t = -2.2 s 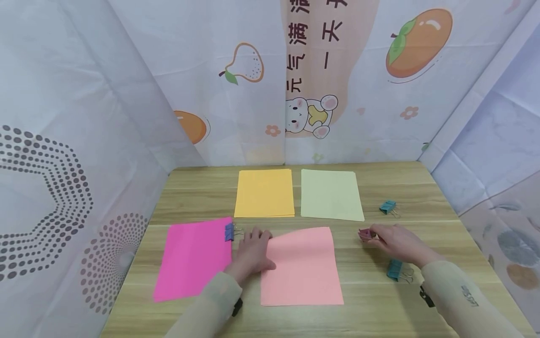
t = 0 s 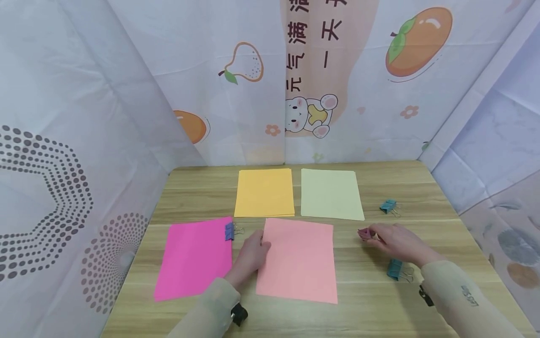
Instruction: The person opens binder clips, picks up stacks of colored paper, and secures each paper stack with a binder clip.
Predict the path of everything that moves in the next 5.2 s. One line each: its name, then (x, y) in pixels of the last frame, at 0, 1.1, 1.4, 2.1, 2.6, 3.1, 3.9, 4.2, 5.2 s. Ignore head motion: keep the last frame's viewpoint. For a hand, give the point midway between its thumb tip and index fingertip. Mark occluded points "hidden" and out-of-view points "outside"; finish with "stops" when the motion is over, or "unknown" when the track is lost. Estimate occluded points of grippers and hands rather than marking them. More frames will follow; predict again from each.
light pink paper stack: (298, 259) (300, 251) (301, 250) (304, 249) (306, 249) stops
pink binder clip: (365, 234) (353, 235) (351, 236) (348, 236) (344, 237) stops
left hand: (266, 243) (267, 232) (268, 232) (270, 233) (272, 232) stops
right hand: (369, 243) (358, 242) (355, 242) (353, 243) (347, 242) stops

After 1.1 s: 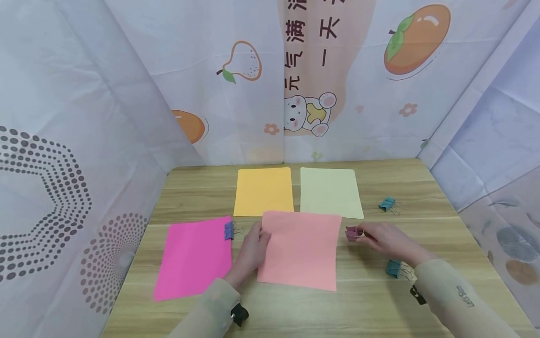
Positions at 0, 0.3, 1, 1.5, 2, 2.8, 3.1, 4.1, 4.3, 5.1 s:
light pink paper stack: (300, 250) (300, 249) (303, 248) (305, 248) (305, 249) (303, 250) (304, 250) (305, 252) (305, 252) (291, 257)
pink binder clip: (352, 234) (350, 234) (347, 234) (343, 236) (342, 236) (340, 235) (341, 235) (340, 236) (339, 237) (320, 239)
right hand: (357, 241) (355, 240) (352, 241) (346, 240) (345, 241) (344, 243) (344, 244) (343, 243) (341, 244) (353, 238)

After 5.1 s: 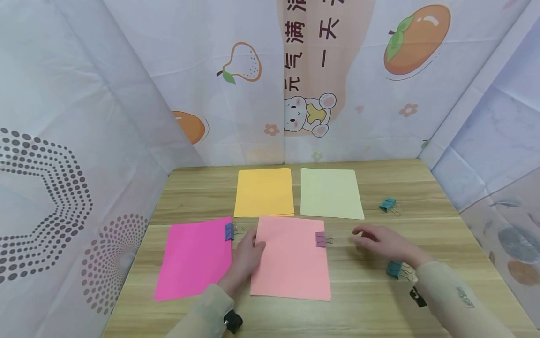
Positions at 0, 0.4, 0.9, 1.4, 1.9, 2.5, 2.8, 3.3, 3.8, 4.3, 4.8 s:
left hand: (260, 239) (256, 245) (251, 242) (246, 239) (247, 230) (247, 219) (248, 212) (249, 209) (251, 212) (259, 218) (258, 225)
right hand: (354, 239) (361, 238) (368, 237) (371, 238) (374, 237) (377, 237) (378, 237) unknown

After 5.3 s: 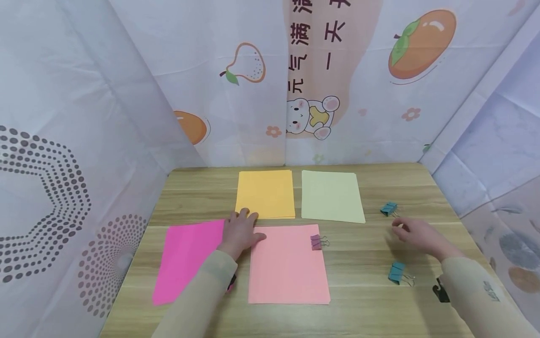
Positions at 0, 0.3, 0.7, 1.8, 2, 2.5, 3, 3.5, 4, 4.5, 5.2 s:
right hand: (394, 230) (397, 227) (402, 225) (406, 217) (403, 215) (403, 212) (400, 213) (399, 220) (399, 221) (396, 226) (394, 231)

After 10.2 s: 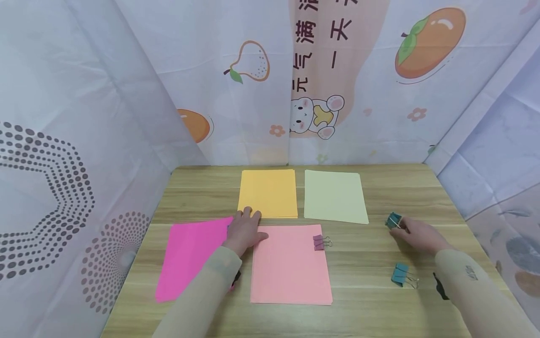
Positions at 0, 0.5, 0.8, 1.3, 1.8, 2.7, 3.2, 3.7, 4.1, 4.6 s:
left hand: (261, 228) (258, 224) (256, 213) (250, 203) (252, 202) (251, 200) (253, 207) (250, 208) (237, 202) (239, 205)

